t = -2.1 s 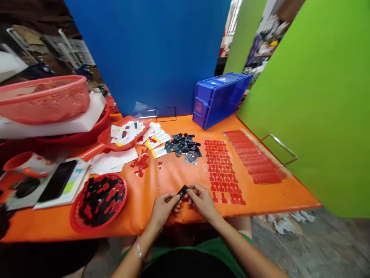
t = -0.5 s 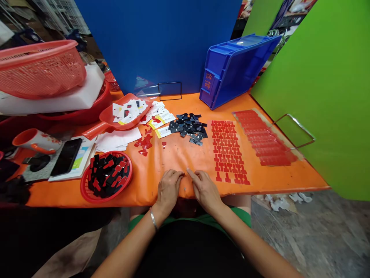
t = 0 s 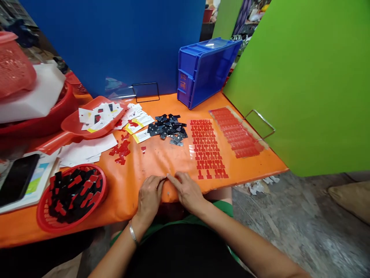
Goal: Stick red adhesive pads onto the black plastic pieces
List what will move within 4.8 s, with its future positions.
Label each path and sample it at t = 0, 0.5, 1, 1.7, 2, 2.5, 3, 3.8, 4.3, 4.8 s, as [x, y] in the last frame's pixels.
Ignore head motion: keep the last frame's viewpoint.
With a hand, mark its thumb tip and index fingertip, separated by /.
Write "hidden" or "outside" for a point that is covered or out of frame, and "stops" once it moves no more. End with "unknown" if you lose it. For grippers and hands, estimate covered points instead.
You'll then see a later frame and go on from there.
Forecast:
black plastic piece: [168, 178] [171, 176] [191, 165] [194, 161] [187, 173] [185, 175] [186, 174] [186, 175] stops
red adhesive pad: hidden hidden hidden [209, 160] [192, 173] [189, 174] [189, 174] [188, 173] [187, 175] [171, 173]
left hand: [163, 180]/[166, 177] [176, 175]/[172, 172] [194, 164]/[193, 162] [197, 167]/[194, 160] [188, 180]/[188, 172] [188, 180]/[188, 173] [187, 181]/[188, 173] [189, 176]/[188, 174] stops
right hand: [177, 185]/[167, 174] [208, 162]/[206, 163] [206, 161]/[202, 160] [210, 160]/[213, 159] [191, 173]/[195, 173] [187, 175]/[191, 174] [187, 175]/[191, 174] [192, 172]/[192, 173] [190, 171]/[192, 173] [187, 173]/[190, 169]

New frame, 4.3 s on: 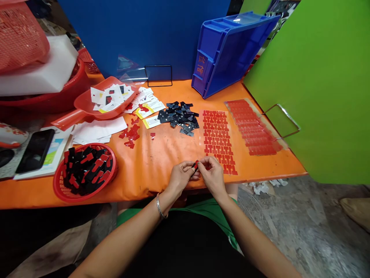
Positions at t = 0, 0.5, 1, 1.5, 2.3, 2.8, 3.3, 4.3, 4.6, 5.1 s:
black plastic piece: [195, 166] [193, 167] [158, 158] hidden hidden hidden hidden hidden hidden hidden
red adhesive pad: [196, 165] [180, 161] [161, 155] hidden hidden hidden hidden hidden hidden hidden
black plastic piece: hidden hidden hidden [187, 133] [186, 131] [181, 173] [189, 172] [213, 151] [211, 151] [187, 165]
red adhesive pad: hidden hidden hidden hidden hidden hidden hidden [222, 154] [235, 151] [214, 160]
left hand: [199, 167]/[197, 165] [199, 167]/[197, 165] [156, 157]/[161, 153] [109, 159]/[113, 150] [168, 166]/[173, 164] [181, 165]/[178, 161] [190, 176]/[189, 175] [212, 153]/[211, 154] [211, 152]/[210, 152] [192, 166]/[189, 164]
right hand: [200, 162]/[201, 164] [196, 163]/[200, 160] [198, 160]/[198, 166] [190, 151]/[188, 154] [191, 129]/[187, 130] [180, 164]/[182, 163] [211, 159]/[209, 161] [222, 155]/[221, 157] [234, 152]/[235, 153] unknown

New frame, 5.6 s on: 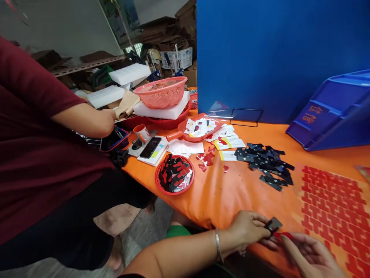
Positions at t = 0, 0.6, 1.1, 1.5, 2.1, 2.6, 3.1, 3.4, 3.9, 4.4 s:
black plastic piece: [272, 226] [283, 228] [281, 228] [281, 228] [282, 228] [284, 228] [282, 228] [280, 227] [285, 231] [276, 227]
red adhesive pad: [283, 236] [291, 233] [289, 232] [289, 232] [289, 232] [288, 231] [285, 232] [288, 242] [290, 236] [280, 231]
left hand: [279, 239]/[278, 229] [286, 239]/[287, 232] [282, 239]/[286, 231] [283, 239]/[287, 231] [282, 238]/[287, 231] [290, 234]/[287, 233] [290, 238]/[288, 231] [287, 236]/[286, 230] [288, 240]/[289, 235] [279, 238]/[285, 233]
right hand: [283, 240]/[292, 238] [290, 231]/[297, 237] [289, 231]/[295, 236] [287, 231]/[294, 235] [287, 230]/[294, 235] [292, 233]/[293, 233] [293, 237]/[290, 234] [294, 248]/[293, 244] [291, 232]/[299, 237] [284, 234]/[290, 233]

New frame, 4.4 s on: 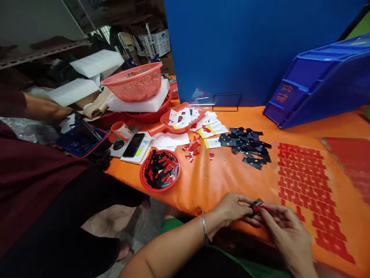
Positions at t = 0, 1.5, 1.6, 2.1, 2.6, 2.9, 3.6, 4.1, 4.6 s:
black plastic piece: [257, 205] [262, 206] [262, 206] [262, 205] [263, 205] [263, 205] [263, 205] [262, 208] [249, 202]
red adhesive pad: [260, 208] [264, 208] [264, 209] [263, 209] [265, 208] [266, 207] [265, 204] [259, 202] [253, 199]
left hand: [259, 214]/[264, 208] [268, 214]/[269, 210] [268, 214]/[268, 209] [269, 214]/[268, 209] [269, 210]/[267, 208] [271, 211]/[268, 208] [271, 211]/[269, 209] [267, 210]/[267, 208] [248, 199]/[254, 200]
right hand: [263, 211]/[269, 207] [268, 208]/[273, 210] [268, 208]/[273, 210] [267, 208]/[271, 210] [269, 211]/[268, 208] [273, 210]/[271, 208] [268, 203]/[272, 206] [265, 200]/[264, 206] [269, 200]/[263, 208]

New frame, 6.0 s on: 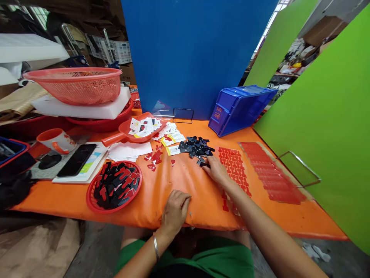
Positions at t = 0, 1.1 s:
black plastic piece: [203, 163] [226, 216]
left hand: [188, 198]/[192, 198] [220, 216]/[214, 215]
right hand: [206, 165]/[205, 165] [230, 206]/[226, 208]

